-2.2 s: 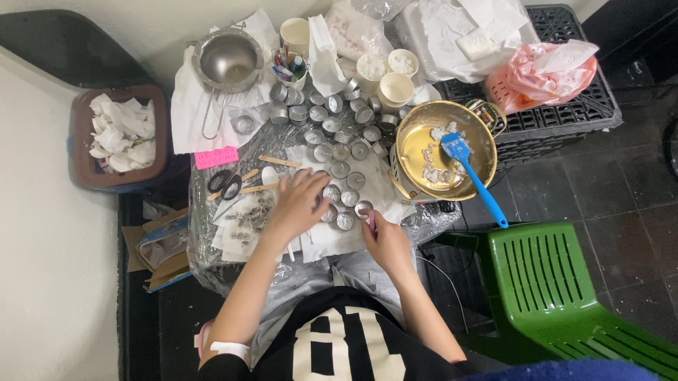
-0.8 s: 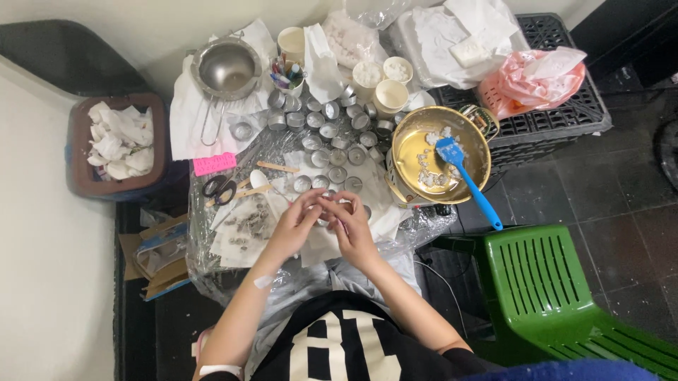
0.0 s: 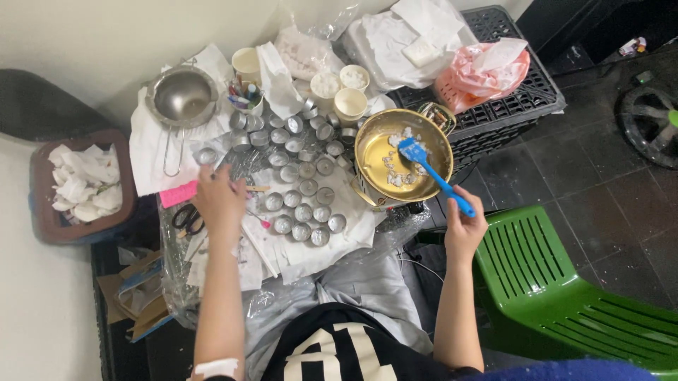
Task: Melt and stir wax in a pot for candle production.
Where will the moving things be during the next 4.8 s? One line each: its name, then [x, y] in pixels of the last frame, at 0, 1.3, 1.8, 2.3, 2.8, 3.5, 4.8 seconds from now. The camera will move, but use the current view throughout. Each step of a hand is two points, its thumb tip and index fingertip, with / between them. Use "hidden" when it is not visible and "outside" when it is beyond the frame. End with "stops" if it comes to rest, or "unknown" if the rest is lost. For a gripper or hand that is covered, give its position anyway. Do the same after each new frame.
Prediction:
blue silicone spatula: [435, 176] [466, 166] [454, 161] [444, 140] [468, 156] [428, 118] [427, 138]
left hand: [240, 178]/[228, 164] [374, 203]/[363, 197] [361, 190]/[364, 190] [361, 188]/[363, 188] [356, 181]/[348, 162] [351, 173]/[344, 157] [348, 170]/[350, 159]
right hand: [449, 199]/[460, 187] [489, 161]/[493, 162] [464, 157]/[473, 157] [456, 136]/[466, 129] [470, 145]/[482, 145] [428, 105]/[438, 103] [427, 135]/[429, 125]

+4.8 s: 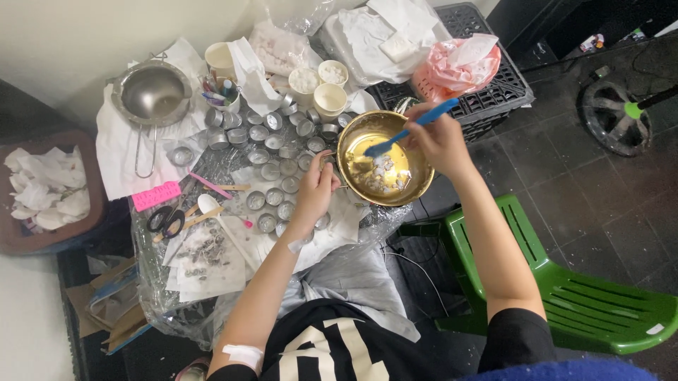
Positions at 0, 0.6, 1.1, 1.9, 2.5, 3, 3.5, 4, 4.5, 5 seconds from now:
blue silicone spatula: [409, 130] [434, 140] [423, 126] [396, 90] [365, 105] [402, 96] [367, 106] [403, 127] [444, 153] [446, 160]
left hand: [330, 165]/[332, 153] [329, 164]/[331, 153] [330, 164]/[333, 152] [333, 164]/[333, 155] [336, 162]/[333, 157] [337, 165]/[335, 159] [337, 166]/[333, 161] [335, 166]/[337, 160] [333, 162]/[327, 149] [346, 137]/[351, 124]
right hand: [408, 127]/[410, 118] [436, 140]/[433, 138] [420, 123]/[424, 121] [396, 74]/[390, 82] [362, 93]/[358, 98] [403, 78]/[400, 81] [366, 92]/[362, 95] [400, 122]/[396, 124] [449, 146]/[441, 150] [451, 157]/[442, 160]

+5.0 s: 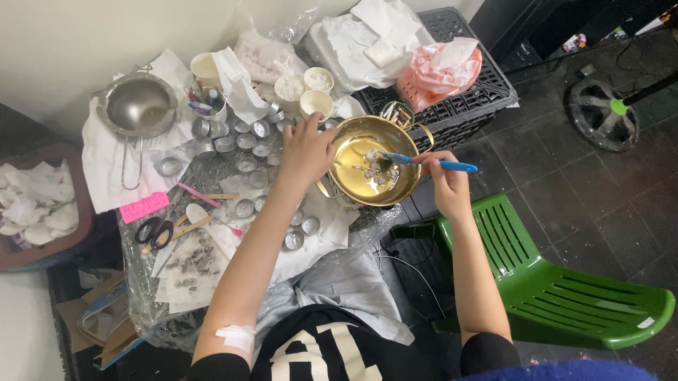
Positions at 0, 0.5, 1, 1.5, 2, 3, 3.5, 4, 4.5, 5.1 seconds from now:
blue silicone spatula: [428, 162] [444, 151] [423, 149] [431, 160] [424, 149] [426, 143] [423, 154] [422, 154] [421, 162] [399, 168]
left hand: [329, 144]/[333, 131] [342, 162]/[333, 159] [340, 196]/[325, 190] [347, 214]/[329, 199] [350, 212]/[333, 201] [353, 215]/[336, 202] stops
right hand: [433, 159]/[424, 162] [449, 149]/[442, 149] [423, 154]/[419, 150] [430, 154]/[425, 156] [425, 147]/[420, 147] [429, 146]/[431, 140] [428, 160]/[426, 151] [422, 157]/[423, 150] [419, 154]/[424, 156] [400, 150]/[404, 163]

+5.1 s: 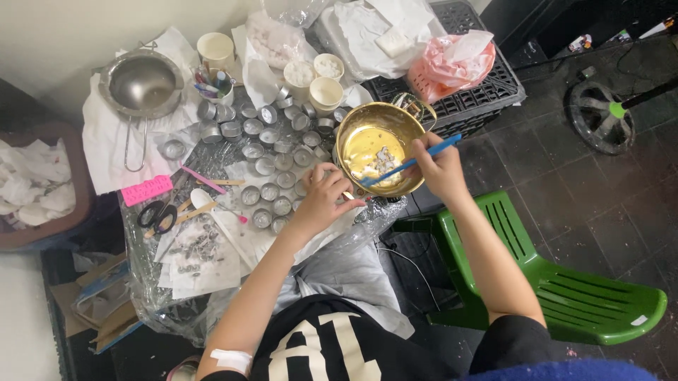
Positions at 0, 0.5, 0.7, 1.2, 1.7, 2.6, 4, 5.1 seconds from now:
blue silicone spatula: [411, 162] [437, 171] [412, 174] [409, 167] [413, 170] [402, 160] [409, 163] [420, 174]
left hand: [364, 209]/[348, 195] [364, 207]/[346, 198] [364, 204]/[346, 199] [365, 204]/[346, 199] [363, 203]/[346, 196] [355, 199]/[342, 190] stops
right hand: [414, 144]/[417, 158] [443, 154]/[444, 165] [422, 164]/[421, 170] [409, 165]/[413, 163] [414, 156]/[414, 162] [403, 161]/[402, 161] [411, 163]/[409, 161] [425, 166]/[420, 168]

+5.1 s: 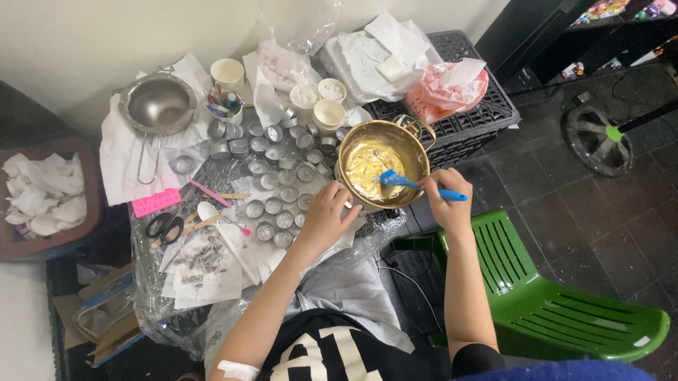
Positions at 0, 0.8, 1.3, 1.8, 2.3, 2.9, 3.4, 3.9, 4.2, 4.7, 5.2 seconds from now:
blue silicone spatula: [422, 187] [415, 182] [406, 178] [392, 154] [409, 167] [435, 171] [436, 152] [438, 158] [439, 174] [439, 166] [425, 176]
right hand: [425, 180]/[421, 181] [415, 175]/[413, 175] [408, 174]/[406, 175] [389, 145]/[392, 149] [404, 159]/[407, 162] [429, 159]/[430, 166] [434, 153]/[439, 149] [436, 163]/[438, 154] [437, 174]/[441, 170] [433, 159]/[442, 160] [418, 160]/[422, 164]

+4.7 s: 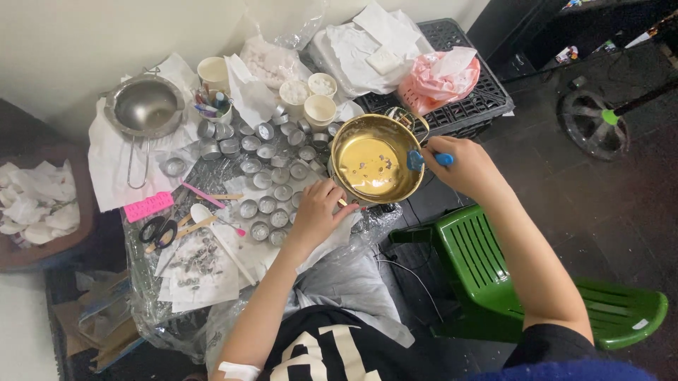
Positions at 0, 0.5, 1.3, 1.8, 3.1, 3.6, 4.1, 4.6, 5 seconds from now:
blue silicone spatula: [428, 160] [414, 170] [378, 151] [375, 137] [417, 154] [407, 135] [409, 135] [408, 148] [414, 160]
right hand: [422, 153]/[430, 154] [406, 155]/[411, 159] [379, 127]/[374, 146] [384, 115]/[374, 134] [417, 149]/[422, 146] [413, 126]/[414, 125] [412, 144]/[409, 134] [416, 165]/[407, 153] [422, 174]/[416, 166]

